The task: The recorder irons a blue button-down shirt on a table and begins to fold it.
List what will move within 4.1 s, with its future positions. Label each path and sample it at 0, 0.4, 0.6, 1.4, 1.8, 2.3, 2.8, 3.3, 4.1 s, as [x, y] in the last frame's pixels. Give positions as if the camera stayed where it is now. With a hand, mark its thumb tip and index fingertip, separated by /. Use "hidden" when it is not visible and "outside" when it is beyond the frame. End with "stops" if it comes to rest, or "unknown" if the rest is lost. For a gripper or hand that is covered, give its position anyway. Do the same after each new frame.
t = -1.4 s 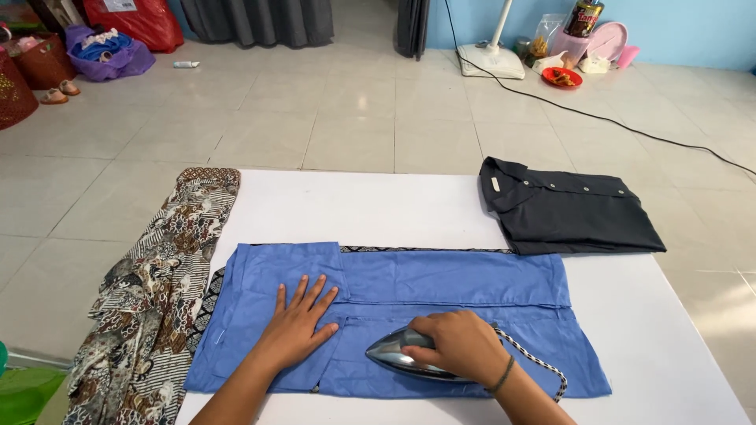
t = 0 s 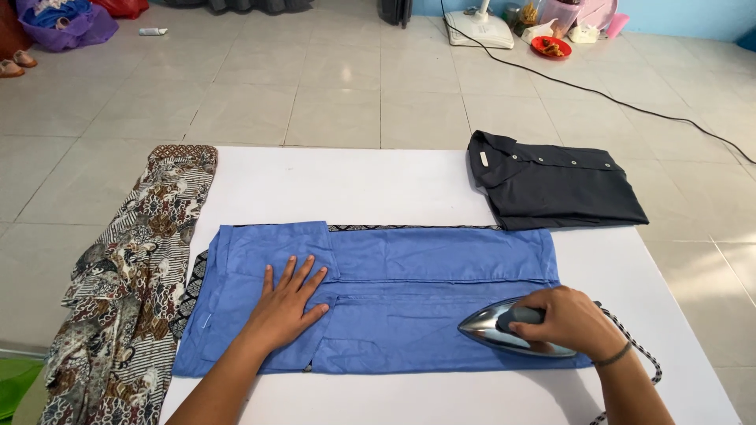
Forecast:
grey and chrome clothes iron: [520, 328] [514, 342] [445, 346] [390, 350] [424, 345] [475, 339] [519, 327] [563, 331] [355, 350]
right hand: [511, 326]/[519, 317] [510, 352]/[515, 336] [446, 353]/[445, 327] [374, 363]/[387, 343] [408, 351]/[420, 335] [465, 327]/[475, 317] [511, 302]/[531, 312] [561, 305]/[581, 317] [338, 371]/[347, 346]

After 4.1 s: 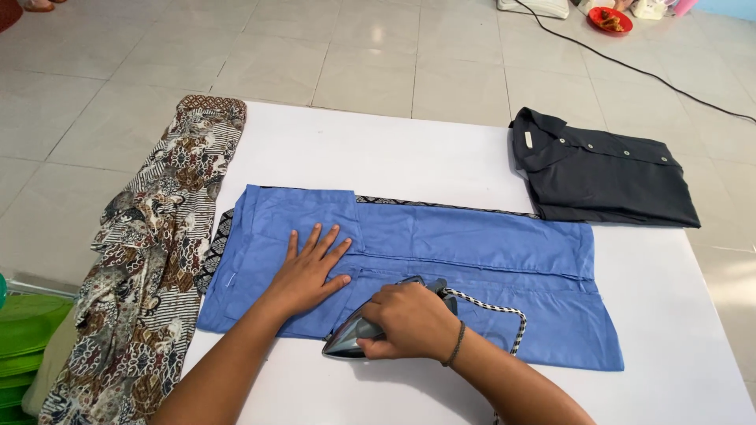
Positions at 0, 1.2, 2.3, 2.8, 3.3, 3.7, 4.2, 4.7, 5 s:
grey and chrome clothes iron: [380, 326] [432, 295] [422, 314] [428, 294] [410, 333] [427, 296] [437, 329] [445, 296] [447, 320]
right hand: [363, 345]/[372, 321] [410, 277]/[435, 279] [407, 323]/[411, 299] [408, 281]/[425, 268] [402, 361]/[403, 330] [406, 292]/[423, 275] [437, 356]/[431, 323] [433, 287]/[446, 272] [447, 334]/[440, 308]

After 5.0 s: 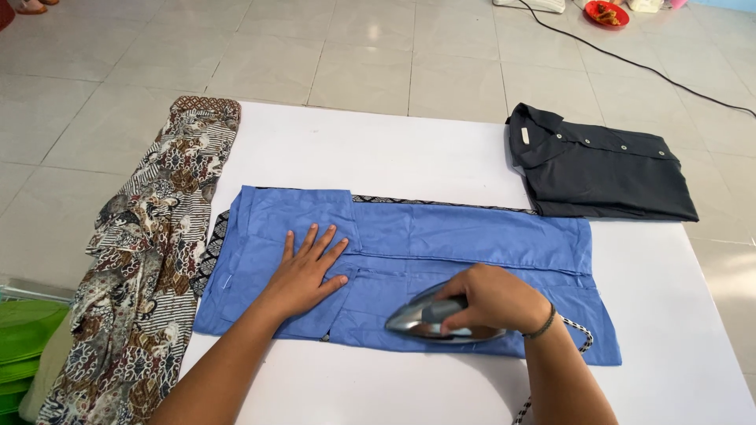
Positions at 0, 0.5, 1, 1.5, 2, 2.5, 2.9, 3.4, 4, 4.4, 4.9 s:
grey and chrome clothes iron: [444, 318] [442, 306] [407, 318] [380, 334] [382, 331] [421, 316] [460, 310] [511, 317] [549, 319] [584, 330] [605, 337]
right hand: [444, 332]/[437, 306] [439, 309]/[436, 289] [401, 334]/[401, 308] [367, 352]/[368, 320] [365, 343]/[367, 314] [409, 309]/[422, 294] [451, 298]/[461, 278] [510, 303]/[521, 288] [549, 301]/[563, 292] [587, 306]/[601, 304] [613, 313]/[634, 316]

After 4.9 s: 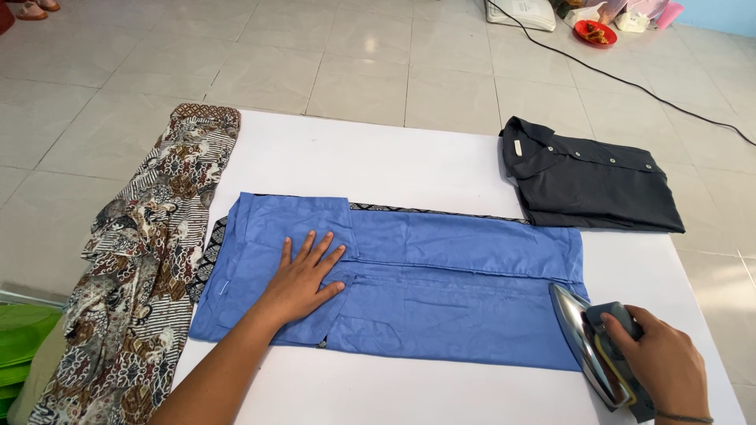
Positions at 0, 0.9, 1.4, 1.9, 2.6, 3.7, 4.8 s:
grey and chrome clothes iron: [599, 345] [530, 315] [383, 330] [388, 329] [418, 304] [513, 324] [570, 334]
right hand: [606, 320]/[627, 323] [532, 315]/[546, 298] [376, 342]/[374, 317] [378, 340]/[377, 314] [405, 297]/[411, 280] [507, 308]/[517, 298] [574, 312]/[590, 307]

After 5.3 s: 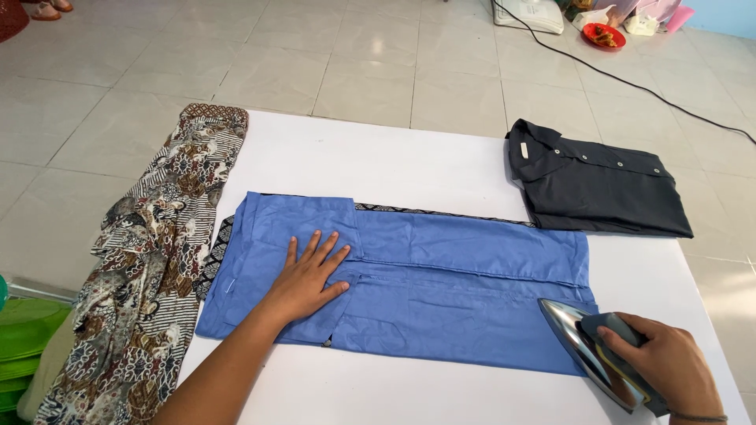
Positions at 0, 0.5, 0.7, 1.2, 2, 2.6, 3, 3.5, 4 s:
grey and chrome clothes iron: [599, 353] [453, 319] [397, 317] [395, 318] [449, 320] [519, 328] [541, 330] [401, 239] [313, 230]
left hand: [349, 286]/[347, 248] [348, 286]/[347, 247] [349, 287]/[347, 248] [347, 288]/[346, 248] [349, 288]/[347, 249] [349, 287]/[347, 249] [349, 288]/[347, 249] [358, 320]/[354, 269] [366, 327]/[365, 274]
right hand: [600, 332]/[615, 327] [456, 329]/[457, 303] [392, 328]/[391, 303] [383, 327]/[383, 303] [440, 319]/[441, 298] [512, 318]/[521, 310] [536, 316]/[549, 312] [396, 237]/[404, 220] [291, 221]/[303, 205]

